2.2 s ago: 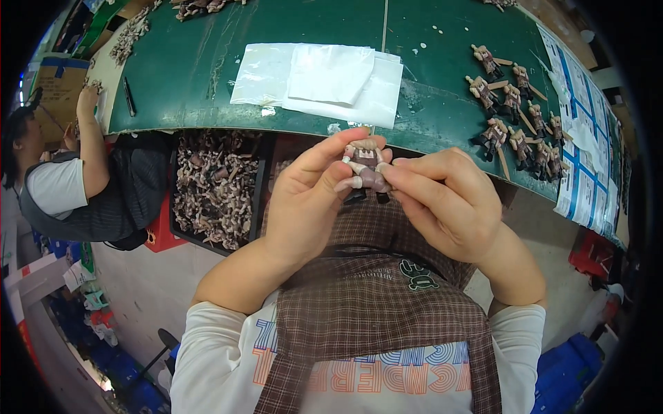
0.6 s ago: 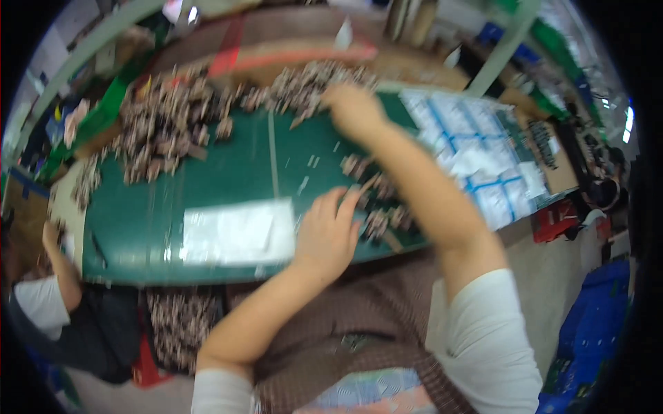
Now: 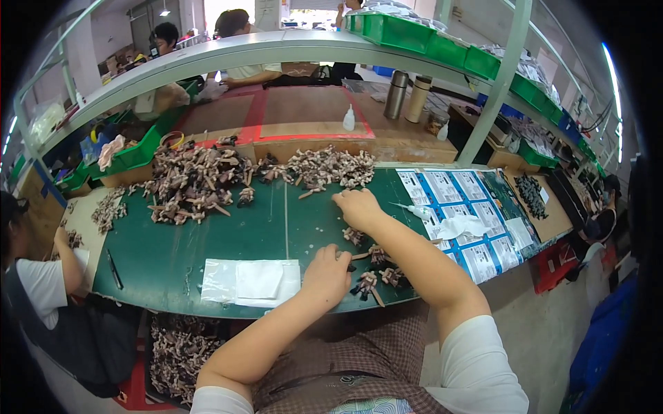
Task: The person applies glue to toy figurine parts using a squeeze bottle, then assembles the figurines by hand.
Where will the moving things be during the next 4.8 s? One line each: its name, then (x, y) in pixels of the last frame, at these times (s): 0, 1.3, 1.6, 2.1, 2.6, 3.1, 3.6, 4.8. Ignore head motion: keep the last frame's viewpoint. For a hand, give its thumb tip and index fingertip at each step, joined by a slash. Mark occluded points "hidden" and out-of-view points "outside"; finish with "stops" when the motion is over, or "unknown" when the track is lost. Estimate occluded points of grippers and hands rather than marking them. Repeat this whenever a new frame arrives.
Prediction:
figurine body with sword: hidden (296, 347) (293, 347) (290, 346) (276, 342) (263, 337) (256, 329) (279, 334)
small brown figurine limb part: hidden hidden (329, 201) (316, 205) (282, 232) (257, 269) (270, 290) (295, 348)
left hand: (348, 275)/(347, 259) (302, 366)/(299, 330) unknown
right hand: (344, 210)/(339, 202) (304, 225)/(312, 208) (323, 212)/(335, 199) (317, 210)/(320, 209) (296, 239)/(296, 234) (273, 272)/(275, 269) (288, 295)/(284, 288) (318, 343)/(307, 334)

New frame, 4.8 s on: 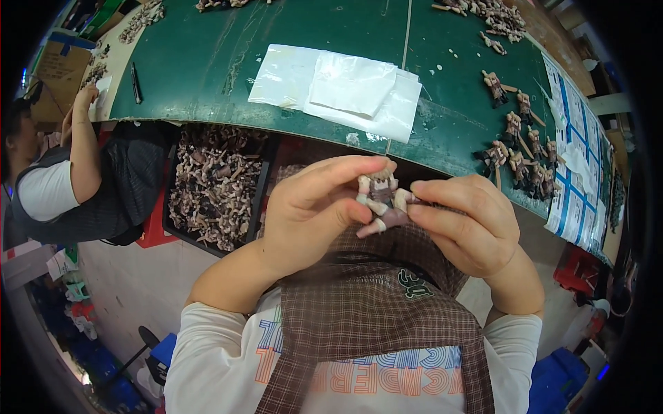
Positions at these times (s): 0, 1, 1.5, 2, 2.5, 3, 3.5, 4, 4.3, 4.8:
figurine body with sword: (381, 189) (379, 183) (368, 211) hidden hidden hidden hidden hidden hidden hidden
small brown figurine limb part: (388, 217) (382, 188) (365, 205) hidden hidden hidden hidden hidden hidden hidden
figurine body with sword: (494, 87) (494, 87) (494, 87) (494, 87) (494, 87) (469, 54) (365, 211) (342, 195) (340, 171) (376, 167)
small brown figurine limb part: (493, 43) (493, 43) (493, 43) (493, 43) (477, 38) (501, 51) (375, 79) (355, 76) (356, 77) (402, 195)
left hand: (364, 210)/(375, 156) (365, 178)/(376, 157) (348, 200)/(356, 197) (208, 148)/(199, 138) (473, 146)/(476, 114) (470, 71)/(458, 37) (358, 242)/(376, 181) (342, 232)/(355, 169) (342, 210)/(343, 137) (380, 220)/(374, 133)
right hand: (425, 221)/(421, 204) (396, 204)/(394, 172) (373, 220)/(372, 197) (435, 189)/(436, 177) (485, 51)/(488, 45) (508, 66)/(508, 65) (404, 91)/(404, 86) (379, 86)/(382, 83) (383, 85)/(386, 81) (425, 196)/(425, 182)

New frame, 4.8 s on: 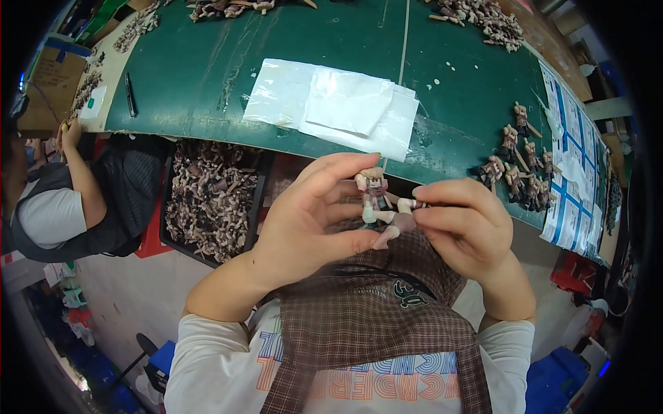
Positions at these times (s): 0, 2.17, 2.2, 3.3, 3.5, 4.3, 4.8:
figurine body with sword: (374, 191) (375, 207) (375, 210) hidden hidden hidden hidden
small brown figurine limb part: (400, 220) (376, 210) (376, 212) hidden hidden hidden hidden
figurine body with sword: (491, 171) (491, 171) (491, 171) (491, 171) (491, 171) (466, 185) (405, 222)
left hand: (378, 243)/(373, 155) (359, 200)/(371, 183) (360, 202)/(372, 186) (205, 152)/(194, 145) (316, 227)/(316, 205) (458, 204)/(473, 161) (403, 252)/(417, 194)
right hand: (422, 218)/(423, 207) (390, 224)/(393, 204) (388, 226)/(391, 207) (500, 96)/(498, 80) (499, 43)/(493, 26) (467, 80)/(464, 62) (472, 100)/(472, 88)

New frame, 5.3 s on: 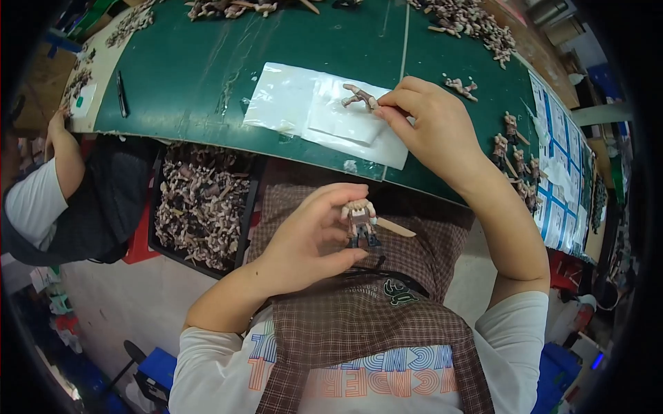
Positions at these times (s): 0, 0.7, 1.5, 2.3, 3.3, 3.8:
figurine body with sword: (360, 223) (337, 192) (385, 204) (374, 194) (385, 224) (279, 180)
small brown figurine limb part: (360, 97) (377, 90) (398, 223) (383, 205) (382, 215) (283, 177)
left hand: (356, 256)/(364, 194) (339, 224)/(335, 156) (380, 246)/(387, 169) (366, 198)/(370, 163) (368, 214)/(381, 202) (283, 182)/(280, 176)
right hand: (384, 112)/(386, 106) (394, 121)/(395, 116) (415, 229)/(419, 216) (407, 219)/(409, 203) (390, 232)/(394, 207) (354, 243)/(350, 216)

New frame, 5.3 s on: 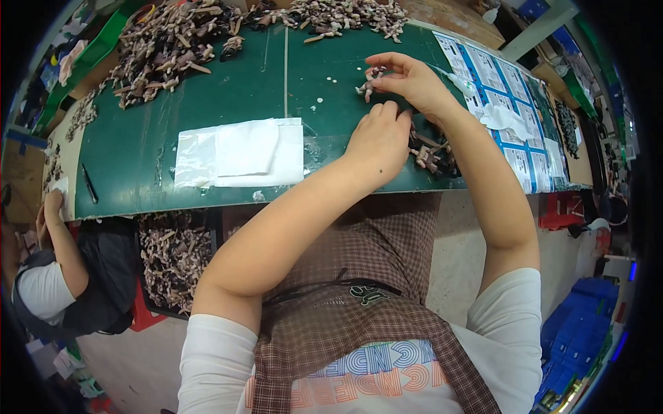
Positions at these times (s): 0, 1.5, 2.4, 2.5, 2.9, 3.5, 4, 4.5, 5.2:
figurine body with sword: hidden (221, 227) (266, 222) (265, 225) (257, 231) (273, 225) (249, 256) hidden hidden
small brown figurine limb part: (371, 81) (252, 136) (299, 234) (301, 238) (288, 246) (282, 221) (255, 246) hidden hidden
left hand: (400, 149)/(405, 112) (248, 248)/(237, 196) (296, 262)/(274, 193) (294, 265)/(272, 194) (260, 241)/(267, 199) (267, 221)/(279, 202) (243, 257)/(243, 247) (187, 292)/(181, 288) (191, 292)/(179, 283)
right hand: (374, 82)/(368, 65) (274, 144)/(280, 137) (320, 235)/(314, 226) (322, 238)/(315, 230) (316, 242)/(299, 230) (300, 234)/(288, 214) (291, 266)/(281, 241) (304, 258)/(299, 247) (377, 27)/(385, 25)

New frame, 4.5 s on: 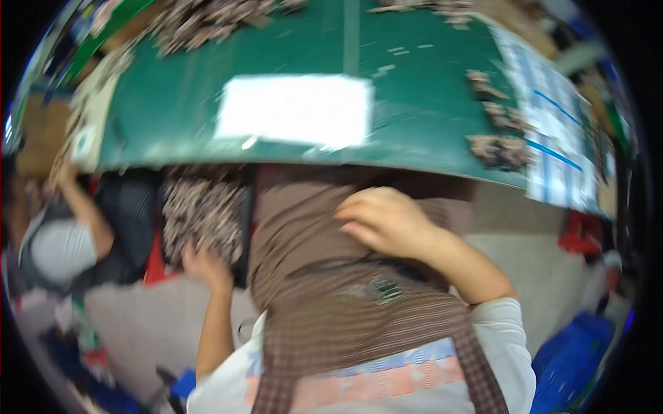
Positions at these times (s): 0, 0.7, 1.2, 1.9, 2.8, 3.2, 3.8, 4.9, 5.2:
figurine body with sword: (484, 148) (484, 148) (484, 148) (457, 144) (364, 214) (366, 214) (327, 197) (335, 181) (340, 184)
small brown figurine limb part: hidden hidden (457, 45) (415, 77) (425, 69) (371, 83) (313, 94) (357, 197) (359, 202)
left hand: (210, 248)/(204, 243) (214, 249)/(202, 238) (464, 182)/(471, 143) (453, 174)/(467, 149) (360, 242)/(369, 186) (361, 245)/(371, 183) (332, 228)/(333, 164) (346, 224)/(334, 151) (354, 228)/(340, 155)
right hand: (352, 229)/(349, 216) (448, 13)/(455, 13) (460, 57)/(458, 31) (423, 88)/(429, 74) (444, 72)/(447, 73) (393, 98)/(393, 94) (336, 102)/(342, 96) (376, 203)/(375, 189) (380, 205)/(377, 194)

